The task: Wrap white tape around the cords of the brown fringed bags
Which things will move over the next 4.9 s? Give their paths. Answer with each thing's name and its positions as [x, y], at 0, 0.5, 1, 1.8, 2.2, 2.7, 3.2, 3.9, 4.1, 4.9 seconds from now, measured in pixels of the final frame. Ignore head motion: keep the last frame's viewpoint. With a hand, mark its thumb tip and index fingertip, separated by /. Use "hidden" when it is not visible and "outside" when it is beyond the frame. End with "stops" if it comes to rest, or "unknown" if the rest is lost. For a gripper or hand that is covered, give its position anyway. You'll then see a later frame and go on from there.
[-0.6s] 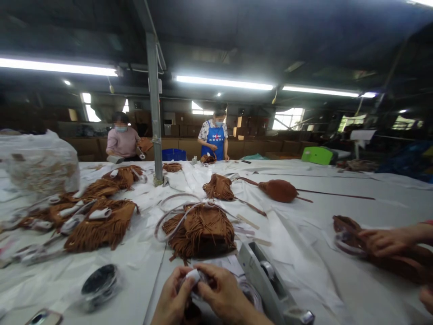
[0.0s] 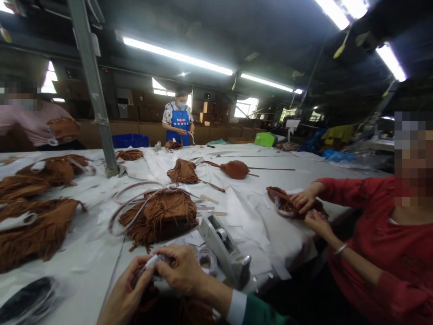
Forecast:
brown fringed bag: [169, 311] [159, 314] [175, 302] [176, 307] [167, 312] [160, 321] outside [169, 323] outside [160, 321]
left hand: [155, 267]/[155, 260] [150, 258]/[152, 254] [149, 270]/[147, 261] [147, 275]/[145, 265] [144, 271]/[145, 264] [139, 272]/[143, 264] [139, 278]/[141, 259] [145, 276]/[145, 260] [148, 277]/[148, 260] [139, 274]/[143, 274]
right hand: [155, 266]/[148, 257] [159, 256]/[156, 246] [237, 244]/[244, 258] [250, 268]/[253, 280] [248, 268]/[248, 276] [246, 266]/[247, 269] [245, 271]/[250, 285] [243, 297]/[243, 302] [182, 298]/[181, 303] [144, 279]/[146, 296]

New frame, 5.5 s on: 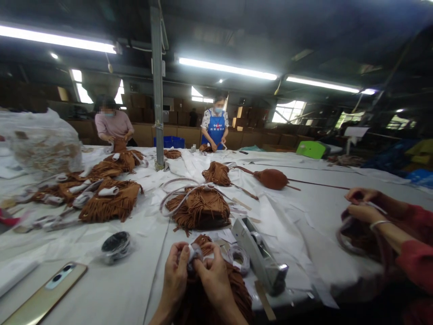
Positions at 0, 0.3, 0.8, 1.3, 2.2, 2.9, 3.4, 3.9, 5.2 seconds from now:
brown fringed bag: [206, 289] [204, 288] [213, 261] [209, 266] [198, 294] [195, 287] [184, 296] [184, 292] hidden
left hand: [189, 246]/[189, 247] [186, 245]/[186, 248] [197, 253]/[193, 252] [199, 267]/[195, 266] [176, 250]/[186, 238] [148, 242]/[155, 249] [162, 278]/[157, 264] [158, 287]/[151, 271] unknown
right hand: [195, 258]/[201, 247] [197, 258]/[194, 243] [196, 262]/[192, 249] [200, 277]/[191, 269] [213, 252]/[216, 228] [229, 282]/[235, 269] [221, 300]/[223, 283] [237, 267]/[237, 257] unknown

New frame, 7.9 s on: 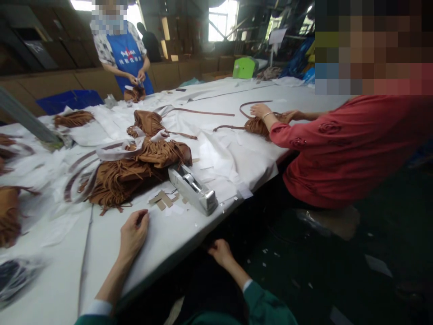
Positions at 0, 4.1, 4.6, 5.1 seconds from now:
brown fringed bag: [152, 158] [115, 242] [131, 248] [126, 240]
right hand: [208, 245]/[210, 249] [119, 245]/[114, 247] [136, 181]/[138, 174] [124, 166]/[121, 166]

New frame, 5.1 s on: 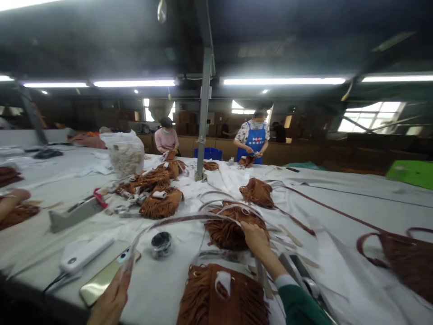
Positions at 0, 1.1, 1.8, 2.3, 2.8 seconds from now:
brown fringed bag: [222, 300] outside [201, 322] outside [187, 295]
left hand: [131, 268]/[130, 259] [145, 294]/[139, 308] [142, 265]/[136, 281] [156, 281]/[154, 296] [114, 307]/[152, 302]
right hand: [246, 229]/[242, 226] [203, 257]/[212, 267] [219, 244]/[224, 247] [159, 302]/[163, 251] [196, 271]/[185, 252]

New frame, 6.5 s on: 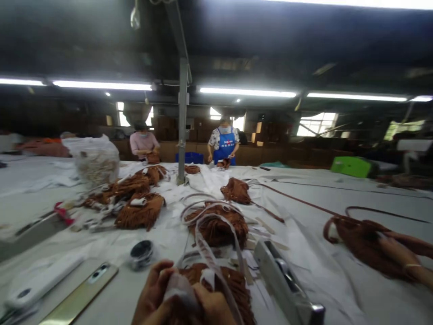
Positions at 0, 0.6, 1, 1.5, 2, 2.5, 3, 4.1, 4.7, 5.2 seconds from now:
brown fringed bag: [213, 296] [209, 299] [192, 308] [193, 297] [198, 283] [207, 279] [214, 282] [225, 294] [228, 306] [222, 306]
right hand: [175, 311]/[184, 302] [184, 294]/[188, 282] [191, 284]/[194, 283] [192, 270]/[196, 270] [201, 254]/[202, 261] [203, 249]/[207, 245] [206, 244]/[209, 237] [213, 269]/[214, 252] [201, 280]/[208, 257] [211, 279]/[209, 272]

